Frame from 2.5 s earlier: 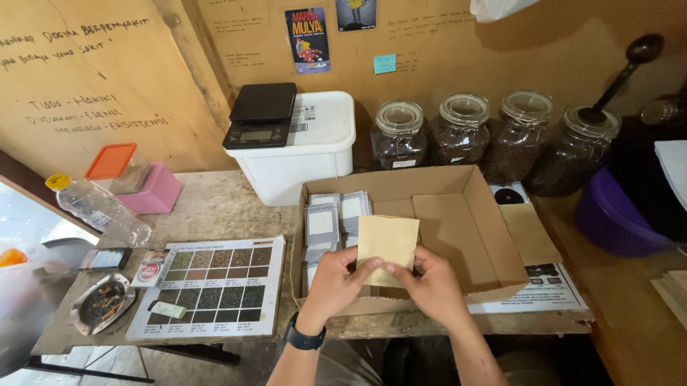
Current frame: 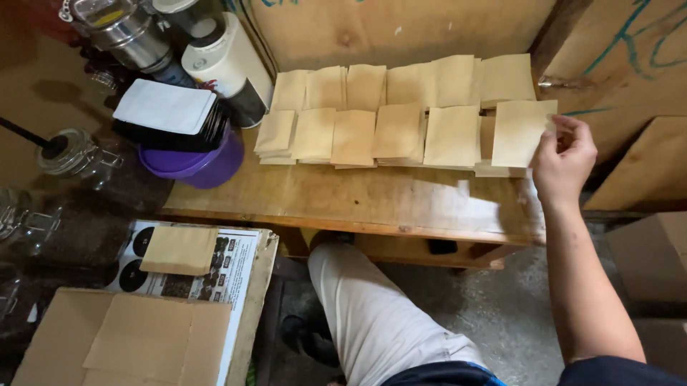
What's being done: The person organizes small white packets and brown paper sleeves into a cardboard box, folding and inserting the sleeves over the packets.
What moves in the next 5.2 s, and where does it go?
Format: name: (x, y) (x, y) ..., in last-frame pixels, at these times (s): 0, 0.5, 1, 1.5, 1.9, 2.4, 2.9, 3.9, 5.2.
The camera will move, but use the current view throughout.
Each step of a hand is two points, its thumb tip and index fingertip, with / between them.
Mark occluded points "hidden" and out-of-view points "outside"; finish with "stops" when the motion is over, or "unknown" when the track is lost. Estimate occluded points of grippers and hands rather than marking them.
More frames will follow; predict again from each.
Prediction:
brown paper sleeve: (522, 133) (502, 138) (496, 151) hidden hidden hidden hidden hidden hidden
brown paper sleeve: (179, 250) (179, 250) (179, 250) (173, 248) (173, 245) (181, 241) (146, 274) outside outside
right hand: (551, 133)/(552, 121) (515, 137)/(520, 129) (449, 160)/(449, 155) (193, 259)/(199, 262) (178, 267)/(206, 257) (214, 246)/(200, 245) (138, 259)/(131, 253) outside outside

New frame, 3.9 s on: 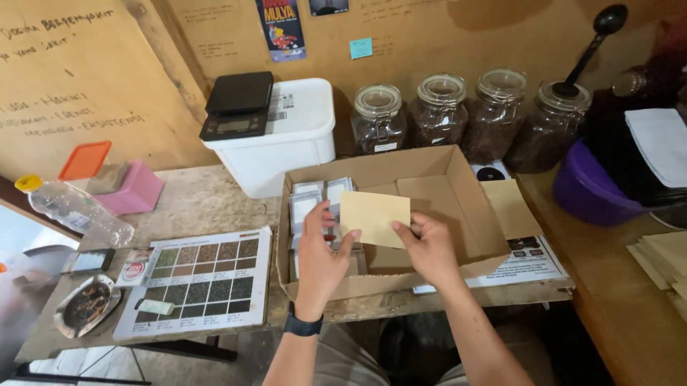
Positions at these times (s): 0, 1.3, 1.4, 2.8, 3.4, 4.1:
brown paper sleeve: (375, 219) (354, 240) (355, 239) (338, 251) (308, 262) (306, 269)
left hand: (355, 230)/(332, 208) (377, 262)/(364, 260) (377, 262)/(364, 261) (344, 262)/(349, 270) (289, 251)/(288, 222) (284, 251)/(280, 224)
right hand: (394, 225)/(388, 218) (371, 272)/(362, 241) (372, 273)/(363, 241) (361, 269)/(357, 258) (337, 292)/(330, 288) (336, 306)/(330, 296)

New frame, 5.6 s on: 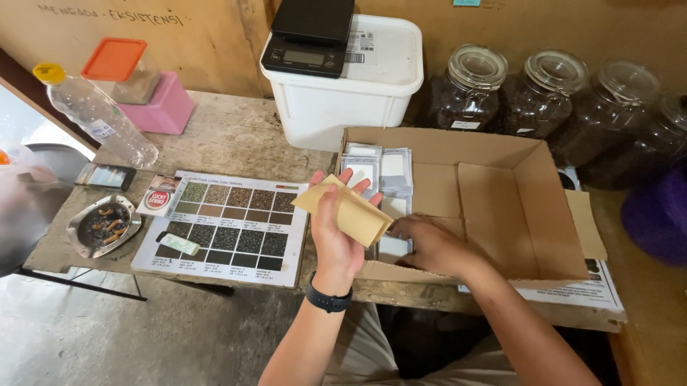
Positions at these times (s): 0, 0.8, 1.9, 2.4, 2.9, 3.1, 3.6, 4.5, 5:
brown paper sleeve: (346, 210) (349, 209) (357, 211) (358, 212) stops
small white packet: (394, 240) (434, 222) (433, 234) stops
left hand: (331, 187)/(320, 174) (326, 185)/(318, 178) (335, 187)/(327, 179) (337, 187)/(328, 178) (338, 186)/(330, 177) (339, 185)/(330, 176) (342, 187)/(331, 174) stops
right hand: (404, 259)/(395, 236) (438, 205)/(432, 200) (433, 213)/(430, 216) (434, 213)/(431, 216) (435, 213)/(432, 215) (434, 213)/(431, 214) (433, 213)/(430, 215) stops

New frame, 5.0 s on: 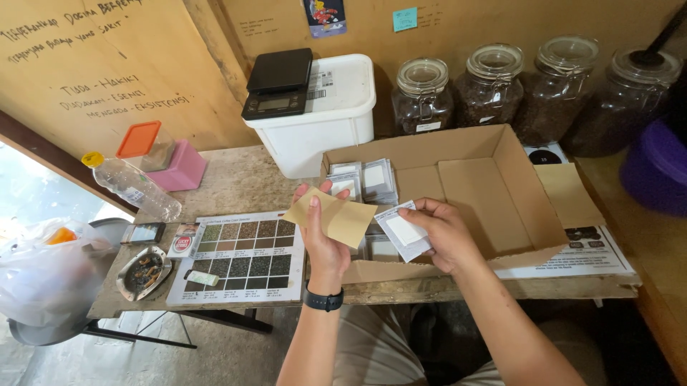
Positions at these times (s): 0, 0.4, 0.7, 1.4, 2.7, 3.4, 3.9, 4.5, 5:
brown paper sleeve: (333, 218) (333, 218) (333, 218) (332, 215) (333, 216) (349, 222) (361, 204) (373, 213) (380, 222)
small white packet: (406, 231) (406, 231) (406, 230) (385, 255) (383, 257) (406, 253) (401, 248) (411, 270) (413, 271)
left hand: (311, 198)/(304, 187) (312, 199)/(305, 187) (312, 198)/(305, 188) (301, 197)/(308, 189) (300, 198)/(314, 191) (313, 193)/(335, 193) (346, 200)/(314, 186) (383, 229)/(372, 232) (382, 227)/(375, 231)
right hand: (401, 211)/(402, 214) (400, 211)/(401, 214) (401, 211)/(402, 212) (383, 238)/(372, 209) (384, 242)/(372, 210) (379, 235)/(374, 216) (392, 213)/(390, 212) (386, 239)/(384, 228) (392, 238)/(388, 231)

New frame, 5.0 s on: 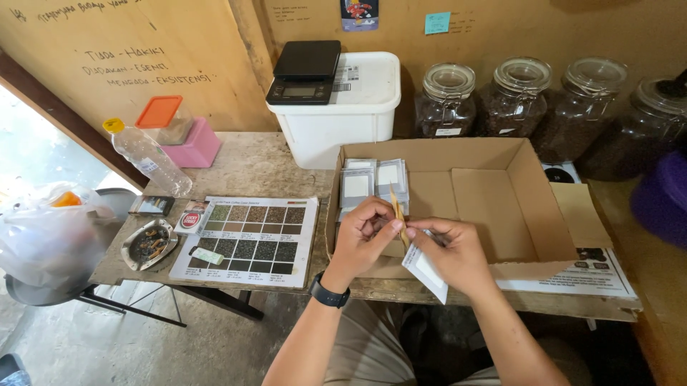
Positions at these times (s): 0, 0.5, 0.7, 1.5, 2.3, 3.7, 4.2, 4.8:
brown paper sleeve: (399, 217) (412, 188) (392, 190) (364, 214) (367, 216) (361, 212) (363, 217) (364, 219)
small white packet: (426, 269) (403, 246) (400, 245) (395, 273) (405, 300) (420, 248) (420, 253) (419, 247)
left hand: (402, 222)/(394, 225) (387, 216)/(384, 226) (386, 215)/(383, 227) (343, 185)/(362, 171) (362, 199)/(365, 174) (358, 201)/(333, 176) (371, 213)/(334, 178) (366, 212)/(337, 180)
right hand: (409, 234)/(405, 227) (413, 222)/(408, 218) (411, 227)/(400, 221) (397, 237)/(392, 239) (384, 258)/(395, 260) (417, 222)/(419, 217) (414, 224)/(416, 219) (418, 232)/(421, 212)

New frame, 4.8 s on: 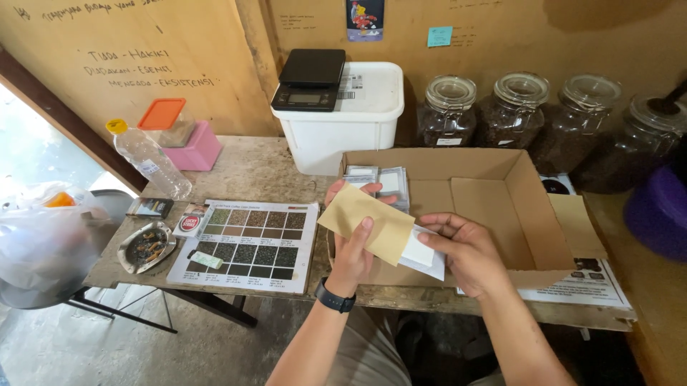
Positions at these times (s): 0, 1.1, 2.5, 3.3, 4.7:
brown paper sleeve: (367, 223) (400, 212) (357, 221) (356, 216) (517, 266)
left hand: (369, 216)/(341, 184) (356, 204)/(344, 174) (337, 201)/(351, 184) (352, 209)/(352, 179) (470, 251)/(484, 231)
right hand: (419, 237)/(421, 218) (430, 232)/(418, 223) (380, 254)/(378, 241) (383, 250)/(375, 236) (580, 312)/(554, 279)

